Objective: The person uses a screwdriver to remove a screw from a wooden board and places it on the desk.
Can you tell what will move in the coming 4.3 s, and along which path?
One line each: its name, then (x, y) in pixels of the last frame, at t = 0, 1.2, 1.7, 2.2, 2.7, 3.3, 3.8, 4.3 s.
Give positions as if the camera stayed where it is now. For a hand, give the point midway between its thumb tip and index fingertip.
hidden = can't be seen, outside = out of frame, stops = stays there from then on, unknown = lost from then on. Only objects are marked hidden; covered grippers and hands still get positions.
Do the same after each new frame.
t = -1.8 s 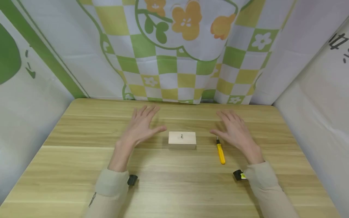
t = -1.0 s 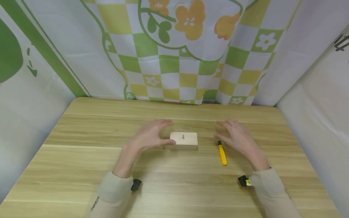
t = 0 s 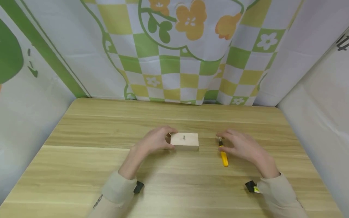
yellow-handled screwdriver: (223, 153) (223, 153) (222, 152) (222, 153) (219, 147) (215, 137) (203, 129) (191, 126)
right hand: (212, 141) (216, 157) (217, 159) (215, 157) (212, 146) (206, 135) (196, 127) (186, 124)

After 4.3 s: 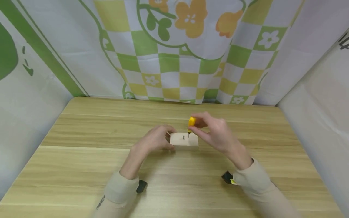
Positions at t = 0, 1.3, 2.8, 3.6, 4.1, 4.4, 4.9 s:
right hand: (186, 124) (176, 120) (179, 116) (181, 117) (179, 118) stops

